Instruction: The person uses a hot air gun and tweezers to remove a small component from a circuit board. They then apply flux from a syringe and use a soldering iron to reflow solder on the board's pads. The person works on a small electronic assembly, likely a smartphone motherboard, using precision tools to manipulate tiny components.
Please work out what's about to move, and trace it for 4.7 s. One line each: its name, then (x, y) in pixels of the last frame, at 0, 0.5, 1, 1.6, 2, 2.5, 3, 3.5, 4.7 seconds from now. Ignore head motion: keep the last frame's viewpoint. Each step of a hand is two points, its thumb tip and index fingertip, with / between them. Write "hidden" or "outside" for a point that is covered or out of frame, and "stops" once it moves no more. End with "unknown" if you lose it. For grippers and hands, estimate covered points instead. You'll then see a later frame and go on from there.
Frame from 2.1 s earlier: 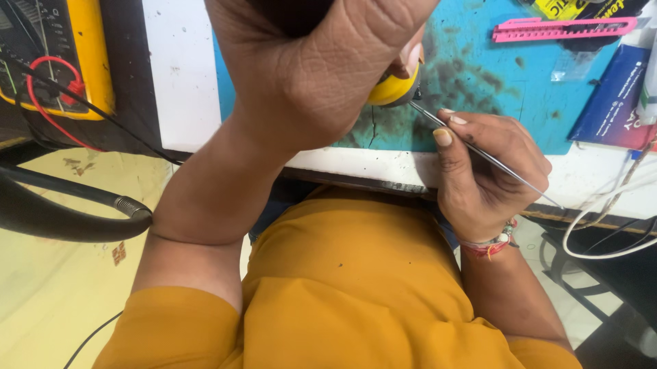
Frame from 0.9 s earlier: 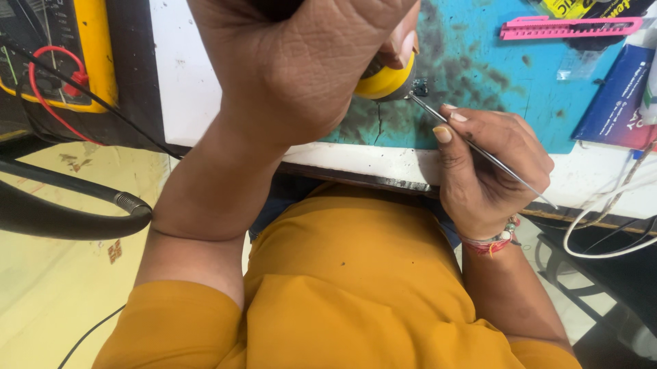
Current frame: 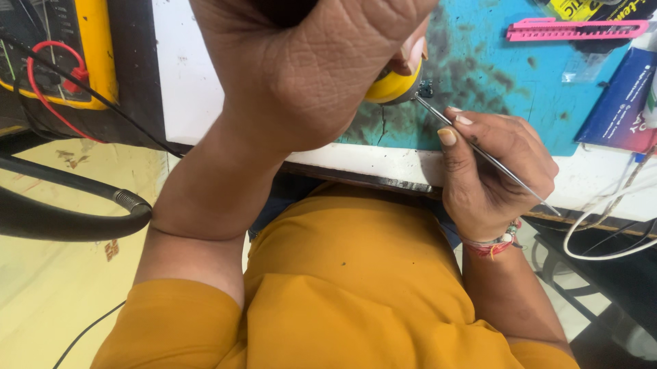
yellow and black hot air gun: (390, 86) (326, 112) (262, 172) (260, 179) (269, 180) (276, 176) (320, 141) (209, 100) (215, 77)
left hand: outside/(367, 39) (163, 79)/(197, 132) (69, 223)/(98, 229) (54, 257)/(108, 252) (108, 241)/(122, 242) (128, 226)/(128, 229) (172, 81)/(177, 131) (278, 37)/(271, 87) (329, 41)/(324, 86)

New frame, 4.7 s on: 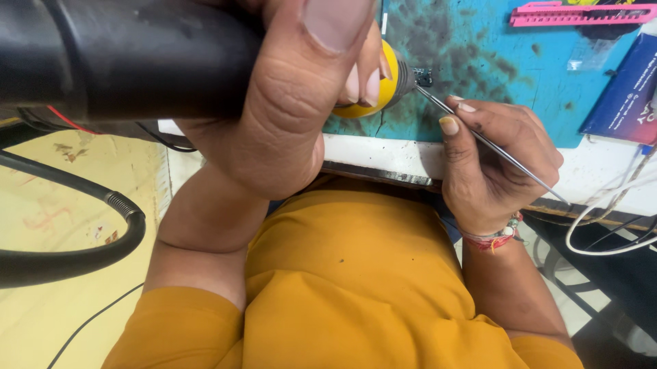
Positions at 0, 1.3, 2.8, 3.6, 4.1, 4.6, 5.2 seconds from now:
yellow and black hot air gun: (210, 64) (282, 136) (259, 162) (57, 151) hidden hidden hidden
metal tweezers: (493, 146) (487, 144) (483, 138) (486, 138) (485, 137) (491, 137) (479, 139)
left hand: (327, 26)/(323, 74) (90, 194)/(127, 202) (103, 276)/(105, 252) outside/(17, 239) outside outside/(6, 82) (394, 139)/(385, 102)

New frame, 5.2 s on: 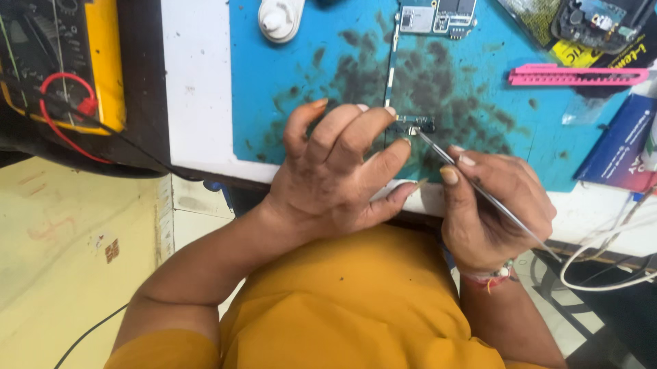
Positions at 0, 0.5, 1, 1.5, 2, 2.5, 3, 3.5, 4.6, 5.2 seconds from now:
metal tweezers: (488, 195) (482, 192) (513, 187) (458, 165) (445, 195) (480, 118) (509, 111) (451, 170) (437, 171) (436, 171)
phone circuit board: (416, 29) (416, 29) (416, 29) (418, 42) (446, 91) (431, 85) (454, 84) (479, 112) stops
white magnifying loupe: (280, 14) (280, 14) (280, 14) (280, 14) (273, 24) (265, 34) (292, 59) (380, 137) stops
pink utility knife: (579, 76) (579, 76) (579, 76) (579, 76) (569, 102) (620, 114) (651, 77) (589, 95) stops
left hand: (403, 184)/(396, 149) (405, 183)/(397, 138) (402, 189)/(401, 142) (373, 156)/(371, 101) (351, 106)/(345, 62) (292, 51)/(252, 45) (306, 100)/(267, 64) (386, 166)/(362, 126) stops
right hand: (448, 159)/(465, 160) (449, 166)/(467, 164) (485, 173)/(499, 155) (440, 162)/(437, 142) (417, 186)/(427, 173) (469, 132)/(467, 100) (489, 116)/(499, 93) (414, 170)/(426, 156) (405, 177)/(418, 162) (404, 175)/(416, 160)

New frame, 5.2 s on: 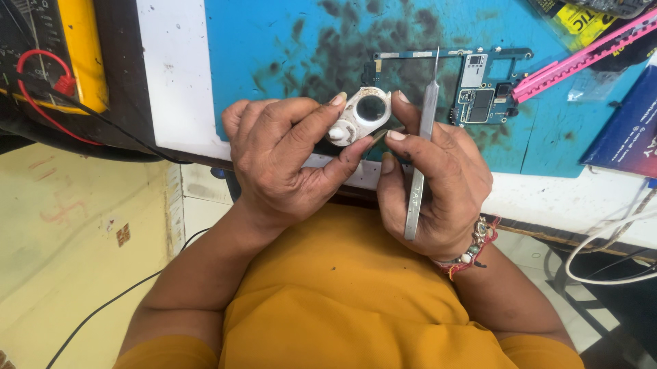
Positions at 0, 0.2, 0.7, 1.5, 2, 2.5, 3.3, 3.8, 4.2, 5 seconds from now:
metal tweezers: (423, 146) (427, 144) (444, 155) (483, 170) outside (521, 194) (486, 165) (489, 166) (485, 152) (440, 154)
white magnifying loupe: (360, 116) (359, 114) (285, 59) stops
flux syringe: outside outside outside outside outside (356, 151) (330, 142) (332, 151) (332, 146) (271, 39)
left hand: (370, 145)/(340, 102) (367, 147)/(335, 98) (241, 60)/outside (342, 100)/(324, 69) (347, 125)/(340, 108) (340, 164)/(338, 126) (318, 149)/(305, 121) (318, 153)/(311, 124) (322, 152)/(313, 120) (349, 133)/(348, 103)
right hand: (391, 153)/(399, 133) (395, 154)/(403, 137) (418, 156)/(424, 144) (471, 162)/(481, 148) outside (448, 228)/(495, 163) (489, 172)/(483, 155) (487, 169)/(481, 154) (501, 168)/(489, 147) (423, 145)/(431, 131)

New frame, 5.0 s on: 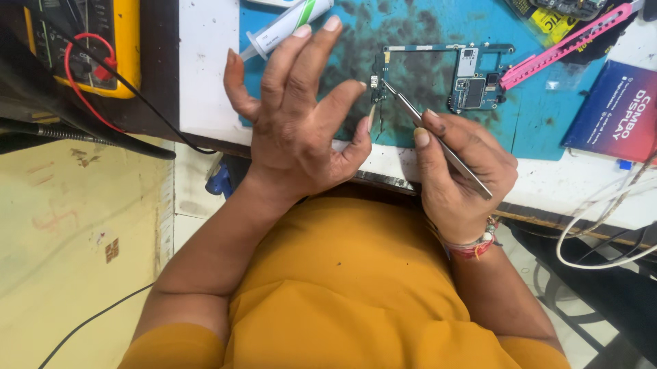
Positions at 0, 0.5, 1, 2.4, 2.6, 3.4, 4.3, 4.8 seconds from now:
metal tweezers: (438, 140) (435, 141) (436, 139) (444, 147) (427, 174) (269, 48) stops
flux syringe: (289, 23) (289, 23) (289, 23) (289, 23) (289, 23) (331, 26) (311, 18) (311, 18)
left hand: (357, 118)/(356, 92) (360, 121)/(361, 98) (361, 121)/(363, 99) (372, 130)/(378, 99) (383, 148)/(402, 136) (318, 93)/(317, 82) (358, 118)/(359, 98) (357, 118)/(364, 96)
right hand: (424, 130)/(431, 116) (424, 131)/(427, 124) (426, 132)/(429, 121) (429, 140)/(447, 134) (399, 173)/(429, 159) (570, 108)/(605, 106) (441, 122)/(460, 120) (432, 121)/(451, 122)

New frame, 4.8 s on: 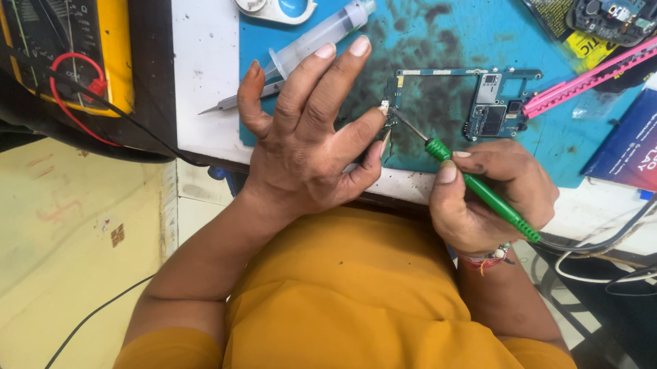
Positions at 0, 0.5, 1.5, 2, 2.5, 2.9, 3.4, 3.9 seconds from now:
green soldering iron: (467, 176) (465, 180) (484, 159) (484, 161) (484, 163) (481, 163) (476, 167) (477, 170)
right hand: (448, 156)/(469, 159) (445, 166)/(461, 156) (459, 144)/(474, 141) (457, 145)/(473, 142) (456, 146)/(474, 146) (456, 147)/(473, 147) (450, 150)/(468, 149) (455, 154)/(473, 153)

